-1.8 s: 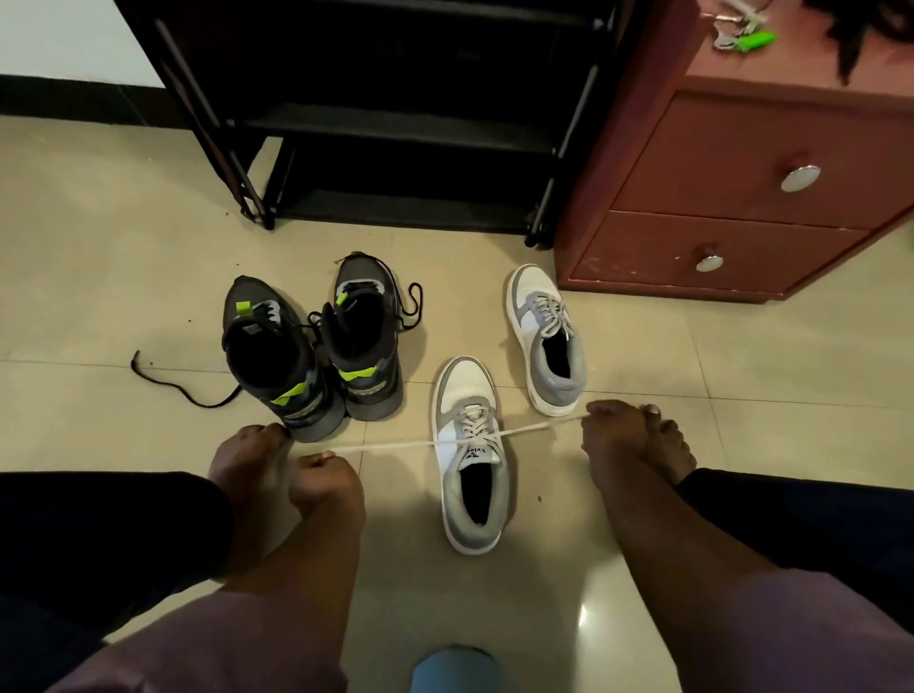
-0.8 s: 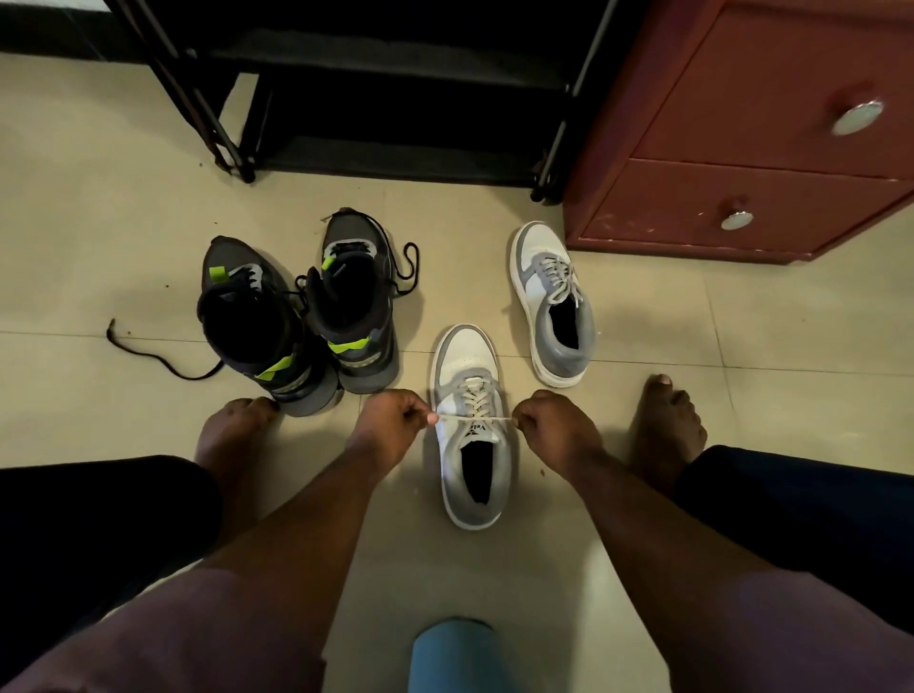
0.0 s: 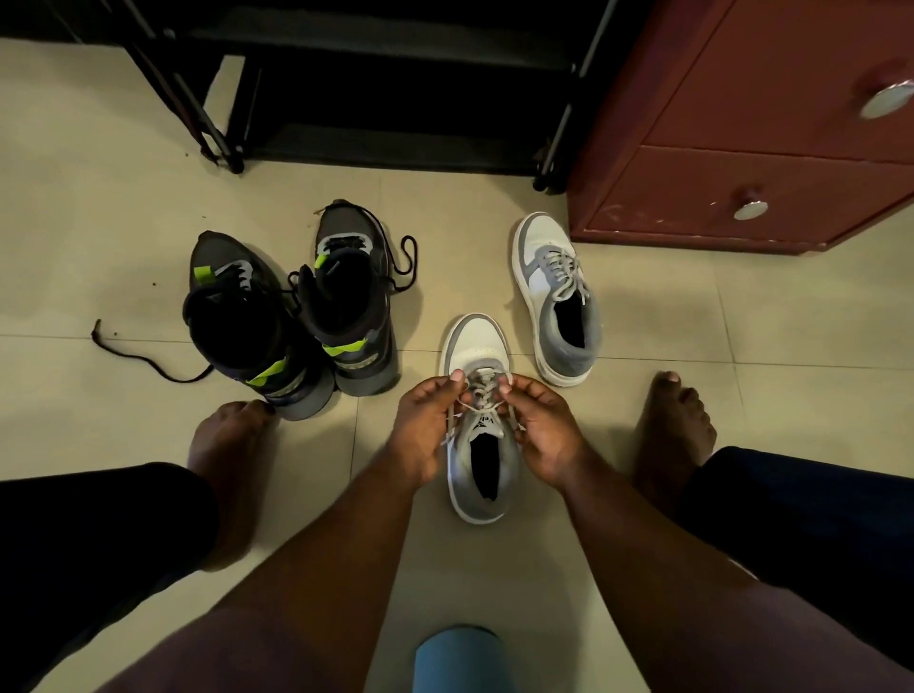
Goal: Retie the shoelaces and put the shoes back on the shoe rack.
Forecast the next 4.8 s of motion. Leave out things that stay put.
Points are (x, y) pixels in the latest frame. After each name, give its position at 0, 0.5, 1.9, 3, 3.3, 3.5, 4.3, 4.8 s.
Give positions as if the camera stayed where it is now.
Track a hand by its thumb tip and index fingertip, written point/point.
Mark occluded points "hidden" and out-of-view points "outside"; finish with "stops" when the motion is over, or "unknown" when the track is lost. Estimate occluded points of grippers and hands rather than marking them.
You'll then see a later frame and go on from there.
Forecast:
left hand: (462, 381)/(471, 391) (447, 373)/(456, 365) (480, 382)/(484, 375) (467, 370)/(477, 375) (473, 379)/(474, 380) (468, 389)/(469, 370) (432, 413)/(435, 424) (424, 404)/(425, 417)
right hand: (497, 388)/(494, 381) (502, 380)/(492, 372) (492, 396)/(495, 390) (483, 392)/(499, 379) (492, 400)/(496, 384) (495, 389)/(493, 386) (532, 395)/(541, 388) (532, 393)/(553, 391)

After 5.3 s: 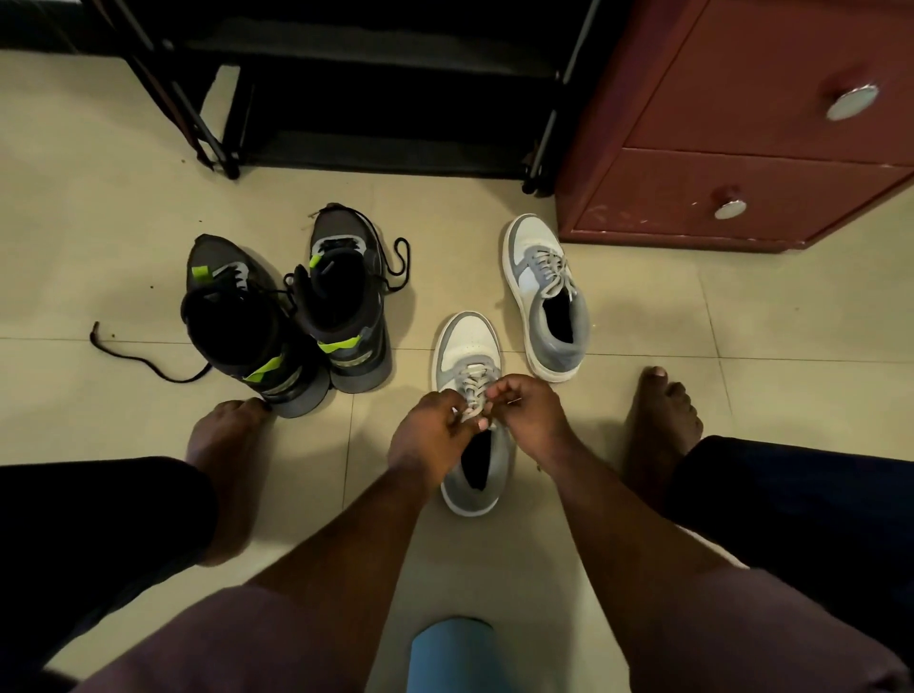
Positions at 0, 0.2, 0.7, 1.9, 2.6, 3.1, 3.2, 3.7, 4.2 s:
left hand: (479, 416)/(467, 408) (462, 411)/(469, 391) (290, 378)/(278, 373) (448, 396)/(454, 386) (449, 359)/(448, 382) (470, 379)/(485, 374) (470, 383)/(486, 371) (458, 378)/(457, 368) (461, 373)/(444, 356)
right hand: (493, 410)/(486, 401) (488, 412)/(482, 401) (487, 407)/(473, 404) (504, 390)/(490, 377) (507, 415)/(507, 412) (489, 365)/(482, 373) (490, 367)/(481, 375) (492, 382)/(491, 369) (479, 381)/(506, 359)

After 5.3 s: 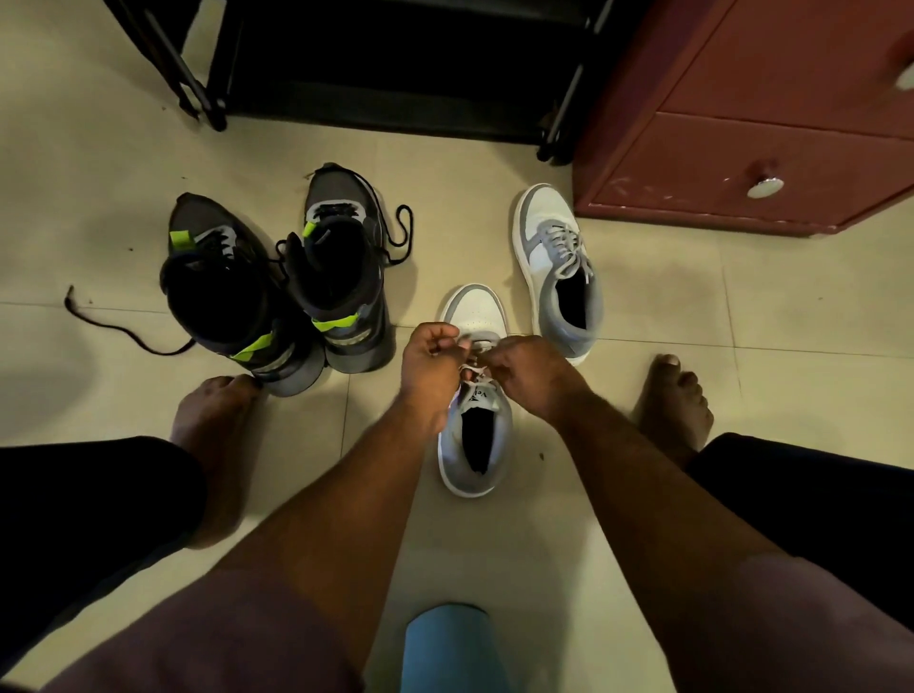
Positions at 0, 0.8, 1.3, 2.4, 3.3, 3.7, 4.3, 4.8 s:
left hand: (467, 349)/(460, 336) (486, 355)/(487, 374) (478, 392)/(475, 395) (457, 387)/(456, 381) (440, 389)/(444, 393) (438, 385)/(437, 395) (431, 391)/(432, 398) (487, 435)/(468, 359)
right hand: (491, 367)/(472, 364) (495, 391)/(487, 386) (498, 390)/(486, 385) (512, 396)/(508, 389) (520, 397)/(521, 398) (525, 400)/(523, 400) (532, 391)/(529, 397) (506, 407)/(523, 371)

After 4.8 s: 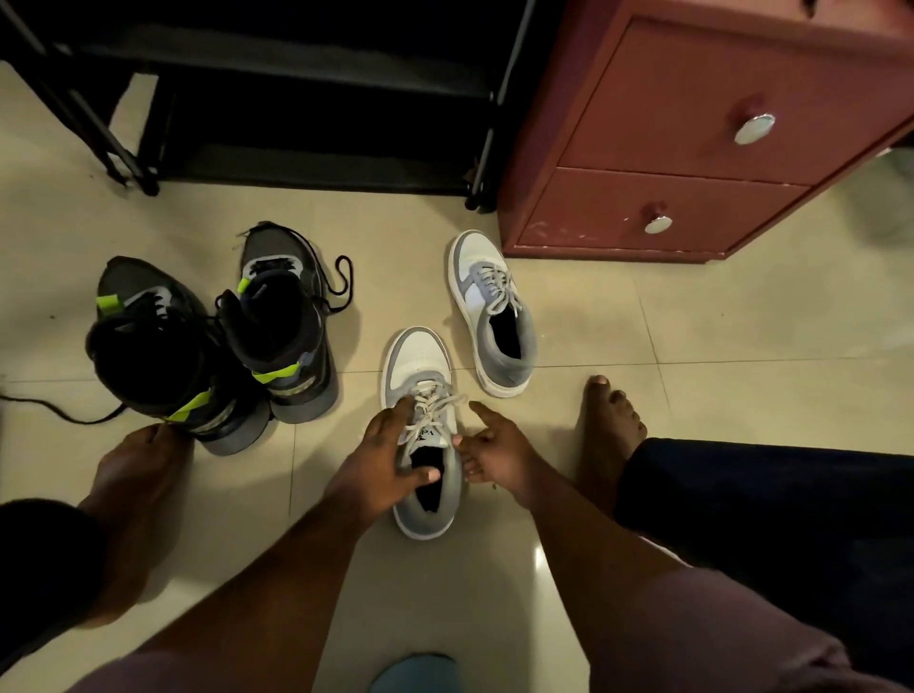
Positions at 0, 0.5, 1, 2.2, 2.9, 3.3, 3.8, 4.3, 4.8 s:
white and grey sneaker: (423, 433) (425, 414) (437, 388) (429, 334) stops
white and grey sneaker: (491, 313) (491, 313) (493, 307) (474, 324) stops
black high-top shoe with green tabs: (281, 323) (281, 323) (281, 323) (281, 323) (315, 350) (362, 387) stops
black high-top shoe with green tabs: (169, 357) (169, 357) (169, 357) (169, 357) (193, 351) (212, 382) (121, 371) stops
left hand: (436, 470)/(413, 397) (439, 403)/(423, 392) (444, 367)/(443, 361) (306, 354)/(262, 330) (291, 367)/(264, 346) (339, 387)/(297, 382) (314, 346)/(315, 363) (314, 382)/(321, 390) (351, 408)/(367, 352)
right hand: (453, 440)/(468, 403) (455, 419)/(438, 408) (507, 386)/(504, 355) (418, 390)/(418, 379) (321, 336)/(323, 305) (387, 367)/(381, 355) (403, 360)/(393, 362) (416, 365)/(405, 369) (381, 399)/(375, 375)

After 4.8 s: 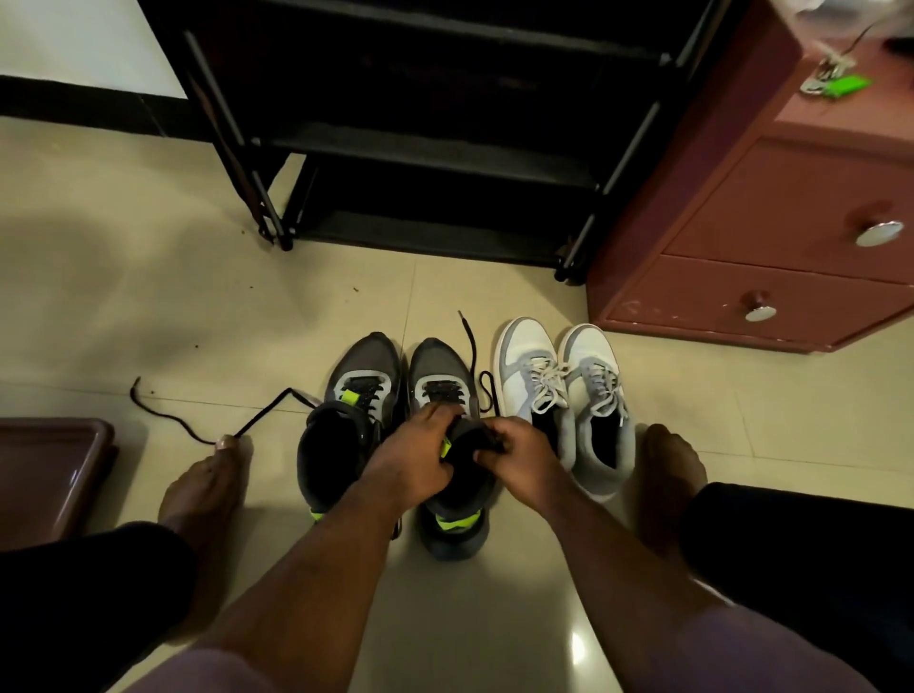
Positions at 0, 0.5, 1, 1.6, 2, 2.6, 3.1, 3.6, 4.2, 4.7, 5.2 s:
left hand: (445, 465)/(464, 411) (456, 437)/(478, 411) (452, 434)/(464, 426) (452, 455)/(418, 461) (403, 438)/(419, 459) (428, 426)/(437, 432) (454, 321)/(476, 332) (482, 251)/(498, 267) (475, 348)/(469, 314) (330, 320)/(341, 323) (422, 385)/(442, 360)
right hand: (474, 460)/(468, 435) (481, 451)/(471, 430) (464, 453)/(470, 447) (488, 441)/(488, 439) (490, 437)/(492, 451) (505, 436)/(510, 426) (503, 292)/(472, 272) (504, 262)/(486, 204) (486, 326)/(477, 330) (604, 338)/(588, 335) (508, 395)/(483, 362)

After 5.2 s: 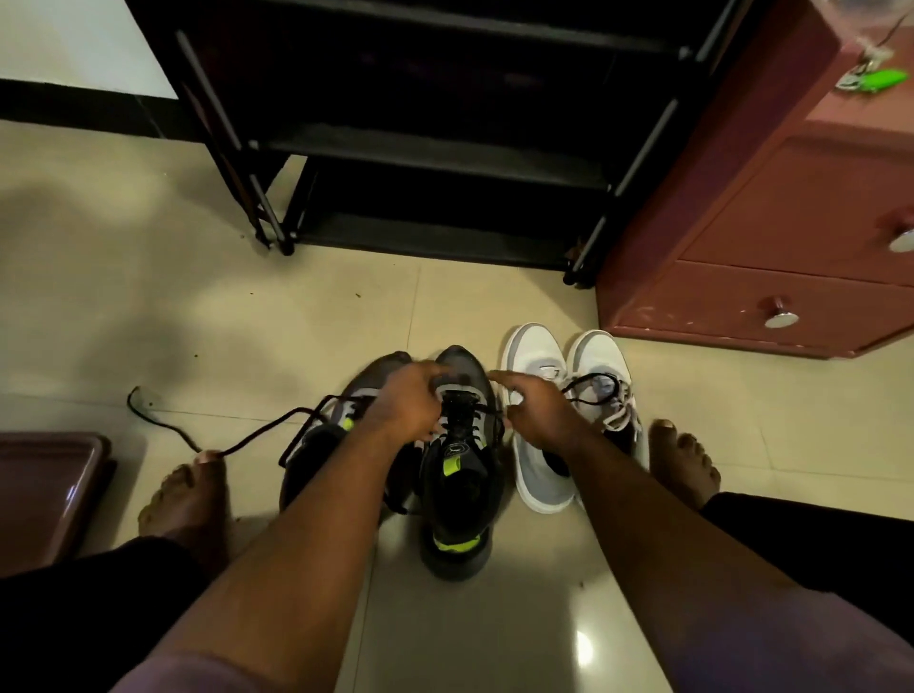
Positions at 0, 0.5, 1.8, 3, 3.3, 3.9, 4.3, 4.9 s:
left hand: (427, 399)/(448, 372) (400, 405)/(401, 408) (437, 424)/(420, 445) (444, 396)/(452, 377) (415, 390)/(432, 399) (439, 373)/(431, 367) (465, 368)/(465, 375) (436, 360)/(441, 377)
right hand: (516, 409)/(490, 374) (527, 393)/(523, 401) (515, 442)/(508, 449) (471, 402)/(477, 368) (469, 396)/(464, 372) (475, 381)/(477, 374) (467, 400)/(463, 375) (458, 404)/(475, 390)

